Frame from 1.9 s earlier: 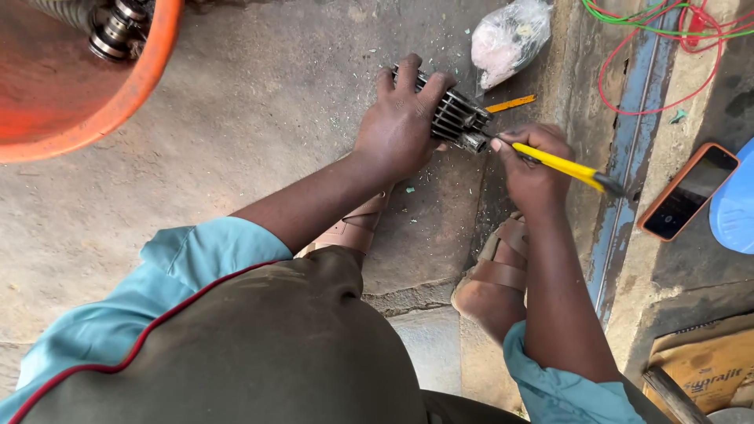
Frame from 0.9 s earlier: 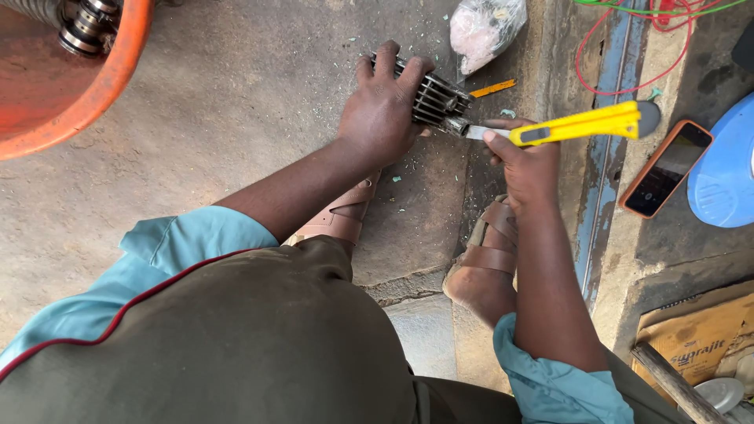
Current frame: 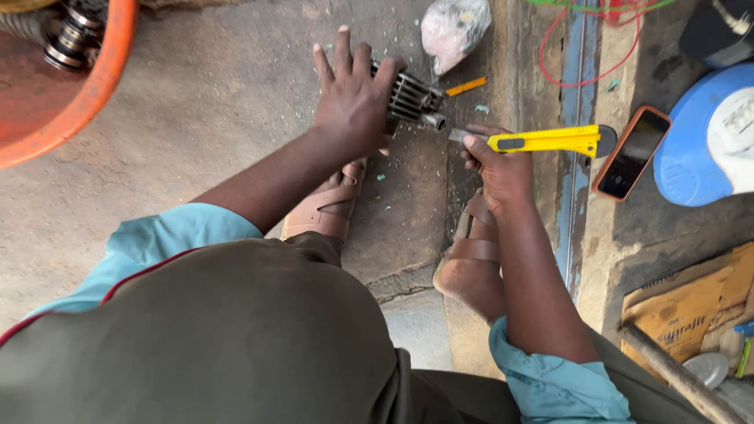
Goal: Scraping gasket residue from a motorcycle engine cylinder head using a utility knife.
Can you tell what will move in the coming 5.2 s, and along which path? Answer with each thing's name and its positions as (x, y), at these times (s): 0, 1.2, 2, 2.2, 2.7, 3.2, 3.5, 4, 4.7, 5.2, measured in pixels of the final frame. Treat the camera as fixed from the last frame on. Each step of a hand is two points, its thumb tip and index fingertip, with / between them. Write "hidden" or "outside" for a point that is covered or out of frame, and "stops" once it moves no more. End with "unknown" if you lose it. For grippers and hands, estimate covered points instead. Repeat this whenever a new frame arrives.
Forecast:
yellow utility knife: (540, 140) (490, 119) (490, 117) (484, 113) (479, 113) (518, 109) (530, 120) (516, 118) (497, 115) (513, 116)
left hand: (383, 146)/(403, 52) (393, 119)/(399, 51) (388, 120)/(401, 54) (386, 119)/(400, 52) (385, 116)/(400, 53) (381, 114)/(398, 55) (387, 112)/(398, 54) (388, 119)/(401, 58) (377, 108)/(395, 58) (390, 118)/(399, 54)
right hand: (468, 140)/(472, 128) (446, 114)/(448, 116) (446, 118)/(448, 116) (437, 118)/(435, 119) (429, 121)/(427, 123) (457, 110)/(467, 107) (464, 112)/(476, 110) (452, 111)/(465, 114) (448, 111)/(459, 116) (448, 107)/(459, 111)

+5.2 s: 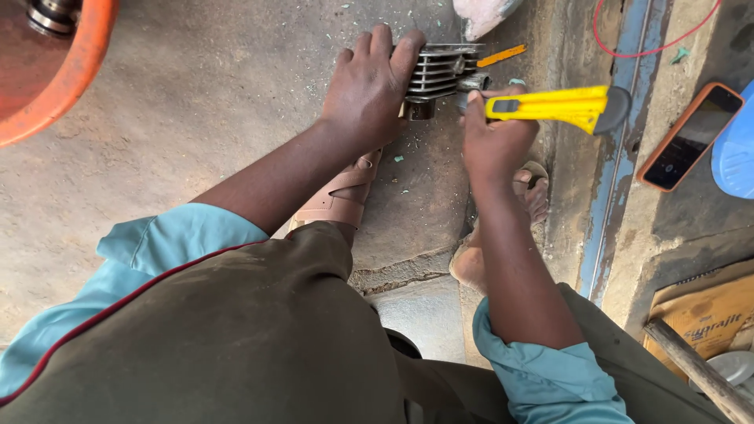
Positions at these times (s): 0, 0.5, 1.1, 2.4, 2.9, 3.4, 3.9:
yellow utility knife: (547, 107) (502, 113) (536, 106) (639, 81) (525, 128) (508, 139) (522, 146)
left hand: (403, 105)/(415, 32) (395, 103)/(411, 33) (396, 103)/(413, 37) (400, 101)/(416, 37) (380, 109)/(409, 38) (395, 117)/(406, 43) (389, 116)/(407, 39)
right hand: (471, 93)/(484, 99) (441, 100)/(454, 101) (459, 103)/(465, 104) (535, 68)/(548, 71) (473, 96)/(484, 98) (467, 102)/(480, 103) (488, 101)/(493, 103)

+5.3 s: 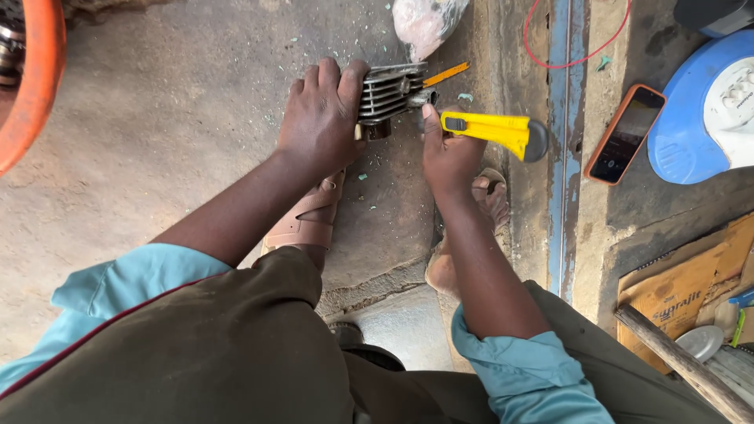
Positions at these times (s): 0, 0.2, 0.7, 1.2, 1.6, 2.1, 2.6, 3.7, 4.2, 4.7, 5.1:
yellow utility knife: (483, 127) (485, 126) (482, 131) (460, 139) (462, 157) (532, 83) (531, 94) (507, 133) (510, 142) (491, 137) (502, 138)
left hand: (354, 134)/(357, 63) (354, 130)/(357, 62) (352, 135)/(357, 63) (356, 132)/(358, 63) (356, 130)/(360, 65) (361, 128)/(361, 60) (357, 134)/(358, 62) (365, 127)/(368, 63) (367, 124)/(366, 63) (365, 123)/(367, 64) (347, 120)/(366, 65)
right hand: (420, 112)/(425, 128) (422, 108)/(428, 120) (419, 114)/(424, 123) (404, 119)/(414, 124) (393, 132)/(397, 142) (462, 83)/(470, 89) (457, 94)/(457, 107) (434, 117)/(439, 110) (451, 115)/(458, 113) (428, 115)/(435, 112) (454, 105)/(461, 104)

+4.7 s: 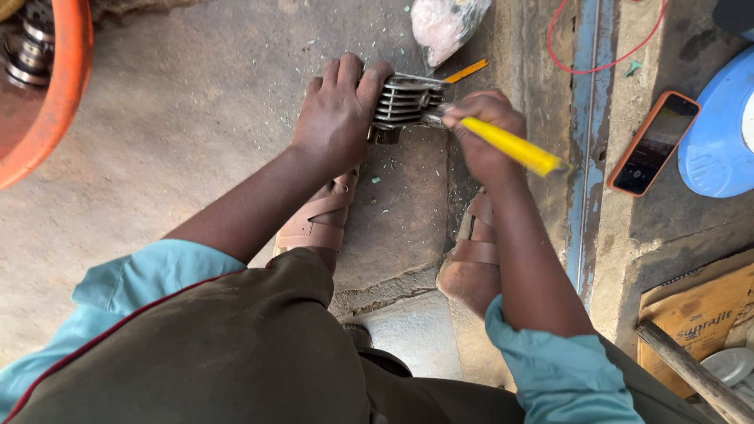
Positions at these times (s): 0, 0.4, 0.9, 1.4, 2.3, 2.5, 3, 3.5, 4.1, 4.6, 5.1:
finned metal engine cylinder head: (397, 101) (398, 103) (396, 110) (400, 111) (395, 107) (397, 110) (398, 133) stops
yellow utility knife: (507, 143) (518, 144) (540, 135) (539, 116) (549, 97) (547, 104) (530, 119) (533, 119) (502, 120) (541, 118) (521, 118)
left hand: (379, 125)/(383, 67) (361, 123)/(383, 68) (365, 129)/(378, 81) (365, 131)/(384, 88) (364, 126)/(376, 73) (356, 133)/(380, 75) (369, 155)/(387, 106) (376, 158)/(386, 102) (374, 158)/(386, 100) (369, 150)/(384, 102) (367, 158)/(386, 103)
right hand: (443, 119)/(451, 116) (469, 110)/(477, 109) (473, 109)/(481, 106) (458, 107)/(469, 101) (464, 96)/(475, 86) (463, 97)/(472, 89) (448, 117)/(458, 114) (452, 122)/(461, 118) (438, 113)/(446, 108) (457, 118)/(468, 114) (449, 117)/(456, 108)

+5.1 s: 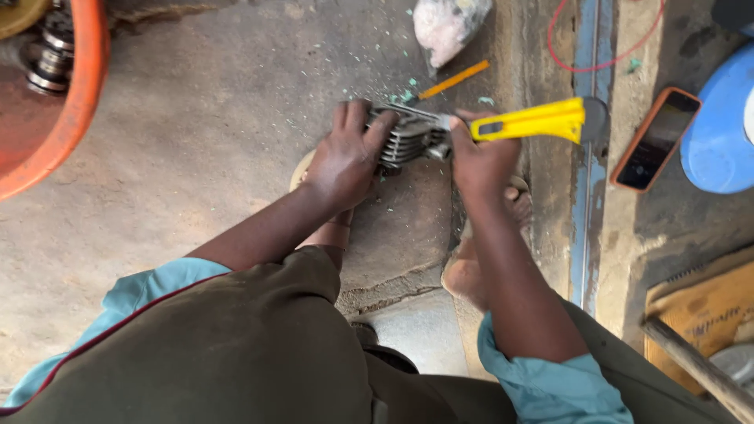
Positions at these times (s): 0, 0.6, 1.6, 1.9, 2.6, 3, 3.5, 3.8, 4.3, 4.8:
yellow utility knife: (525, 122) (526, 112) (500, 112) (489, 119) (508, 115) (518, 104) (493, 123) (496, 124) (492, 120) (497, 108)
right hand: (453, 122)/(460, 114) (449, 116)/(456, 110) (425, 118)/(427, 112) (416, 122)/(419, 118) (419, 124)/(421, 117) (437, 118)/(439, 113) (430, 119)/(436, 114) stops

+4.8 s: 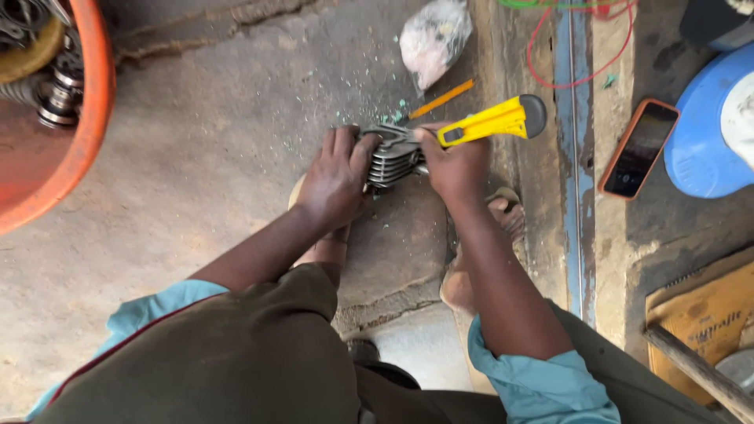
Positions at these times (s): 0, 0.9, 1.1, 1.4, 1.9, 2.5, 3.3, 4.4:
yellow utility knife: (481, 125) (469, 127) (500, 120) (515, 127) (523, 137) (515, 142) (509, 139) (492, 137)
right hand: (418, 133)/(423, 132) (403, 138)/(408, 135) (436, 134)/(439, 133) (440, 137)/(446, 134) (443, 136)/(446, 132) (443, 129)/(448, 126) (441, 132)/(443, 129) (432, 127)/(437, 129)

